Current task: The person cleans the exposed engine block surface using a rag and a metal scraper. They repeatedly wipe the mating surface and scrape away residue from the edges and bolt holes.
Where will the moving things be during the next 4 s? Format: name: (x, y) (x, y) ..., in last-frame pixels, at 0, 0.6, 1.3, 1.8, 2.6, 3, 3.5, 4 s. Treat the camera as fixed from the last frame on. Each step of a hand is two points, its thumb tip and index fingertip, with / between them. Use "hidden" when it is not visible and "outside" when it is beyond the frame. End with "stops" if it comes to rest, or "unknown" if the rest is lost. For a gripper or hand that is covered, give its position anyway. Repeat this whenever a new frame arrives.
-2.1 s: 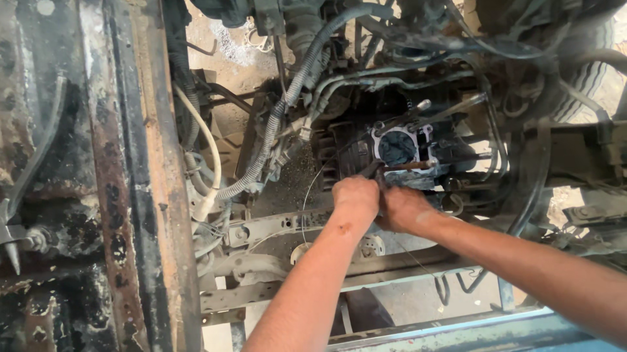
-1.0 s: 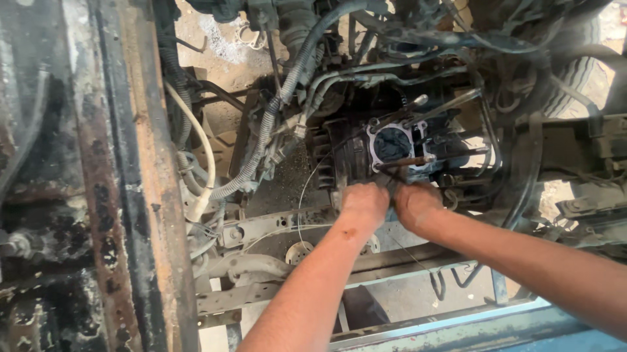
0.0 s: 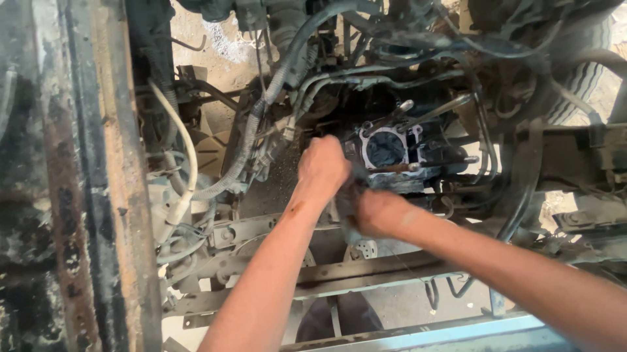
grey rag: (349, 196) (363, 188) (430, 188) (431, 190) (428, 191) (428, 195) (410, 220) (347, 228)
left hand: (342, 163)/(335, 153) (355, 181)/(356, 174) (332, 214)/(330, 208) (331, 207)/(332, 198) (334, 209)/(336, 199) (337, 209)/(339, 199) (386, 240)/(365, 214) (343, 212)/(336, 205)
right hand: (353, 216)/(358, 196) (359, 211)/(376, 216) (427, 177)/(428, 150) (427, 191)/(421, 177) (428, 181)/(408, 156) (408, 179)/(395, 156) (407, 215)/(407, 205) (512, 192)/(490, 176)

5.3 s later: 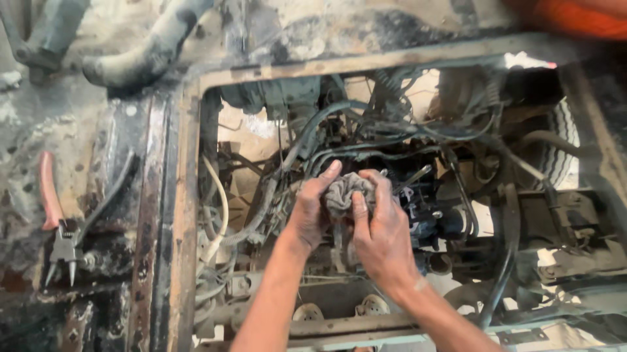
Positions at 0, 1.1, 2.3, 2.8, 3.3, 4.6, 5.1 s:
grey rag: (347, 196) (335, 202) (343, 218) (344, 209) (335, 211) (333, 248) (350, 278)
small metal scraper blade: hidden hidden hidden (392, 219) hidden (334, 190) (351, 191)
left hand: (333, 164)/(355, 182) (327, 171)/(329, 190) (343, 182)/(329, 200) (315, 176)/(338, 202) (307, 176)/(327, 211) (339, 191)/(342, 197) (349, 206)/(356, 201)
right hand: (359, 194)/(365, 174) (330, 214)/(341, 199) outside (426, 222)/(426, 221) (345, 232)/(345, 228) (351, 292)/(352, 287) (375, 302)/(377, 299)

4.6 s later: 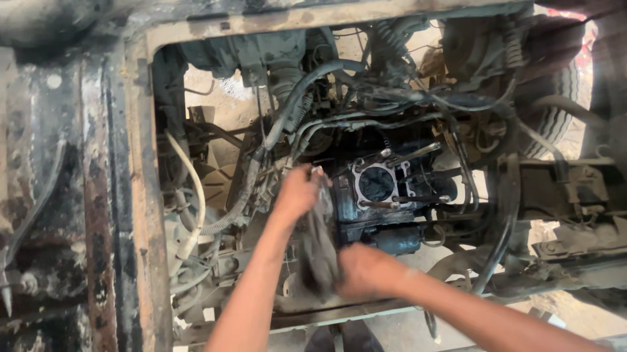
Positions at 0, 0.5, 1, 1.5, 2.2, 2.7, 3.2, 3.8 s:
grey rag: (319, 240) (338, 270) (344, 262) (408, 197) (409, 106) (398, 114) stops
small metal scraper blade: (317, 172) (337, 171) hidden hidden (343, 173) (344, 167) hidden hidden
left hand: (324, 173)/(327, 179) (335, 188)/(343, 182) (339, 190)/(350, 185) (341, 188)/(345, 186) (339, 187)/(353, 180) (340, 187)/(353, 182) (342, 187)/(351, 182) (344, 179)/(352, 173)
right hand: (342, 289)/(342, 282) (367, 295)/(368, 291) (367, 273)/(366, 267) (440, 211)/(423, 200) (406, 110)/(411, 110) (390, 117)/(396, 116) (390, 117)/(393, 114) (386, 113)/(398, 106)

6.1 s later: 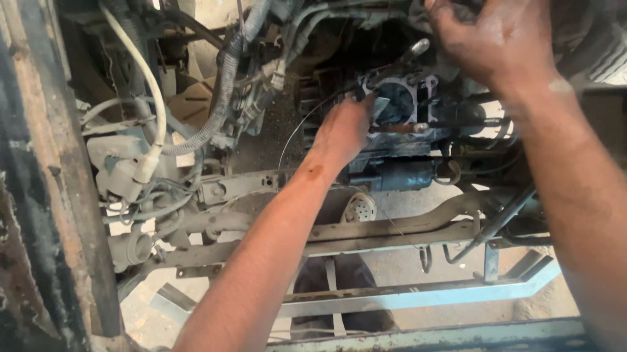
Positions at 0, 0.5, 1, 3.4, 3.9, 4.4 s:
small metal scraper blade: (378, 106) (381, 106) (378, 113) (375, 111) (382, 120) (376, 110)
left hand: (357, 126)/(371, 93) (354, 119)/(373, 91) (353, 133)/(373, 100) (353, 127)/(372, 103) (362, 145)/(370, 116) (364, 123)/(373, 111)

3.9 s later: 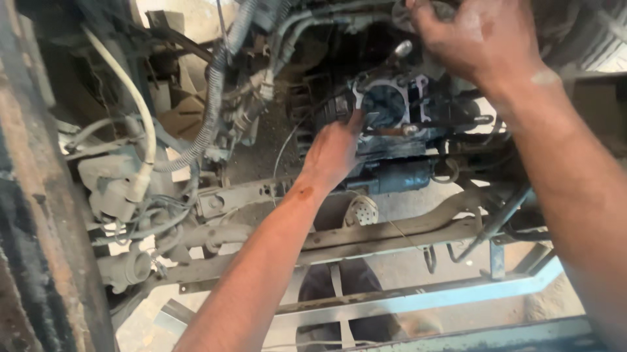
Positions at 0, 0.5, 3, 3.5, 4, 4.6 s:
small metal scraper blade: (370, 118) (363, 108) (369, 109) (367, 105) (350, 127) (348, 135)
left hand: (351, 145)/(358, 114) (352, 123)/(361, 110) (345, 139)/(359, 109) (349, 134)/(360, 105) (337, 149)/(345, 120) (338, 149)/(351, 134)

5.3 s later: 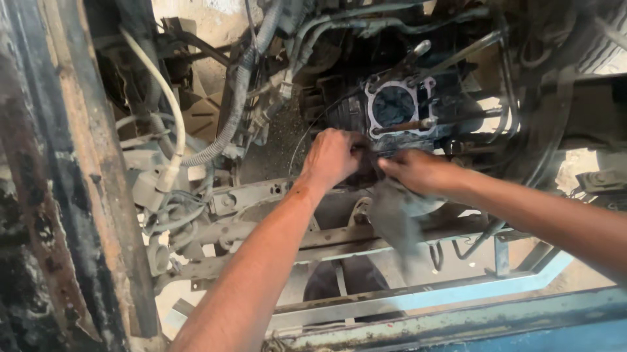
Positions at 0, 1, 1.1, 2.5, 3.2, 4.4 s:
grey rag: (397, 205) (381, 181) (384, 183) (384, 179) (381, 181) (398, 177)
left hand: (359, 151)/(366, 139) (364, 142)/(360, 146) (364, 143)/(360, 146) (364, 137)/(360, 138) (363, 137)/(359, 141) (370, 143)/(373, 153)
right hand: (384, 166)/(395, 178) (371, 147)/(363, 154) (371, 148)/(364, 158) (370, 139)/(366, 153) (368, 142)/(363, 159) (377, 143)/(380, 145)

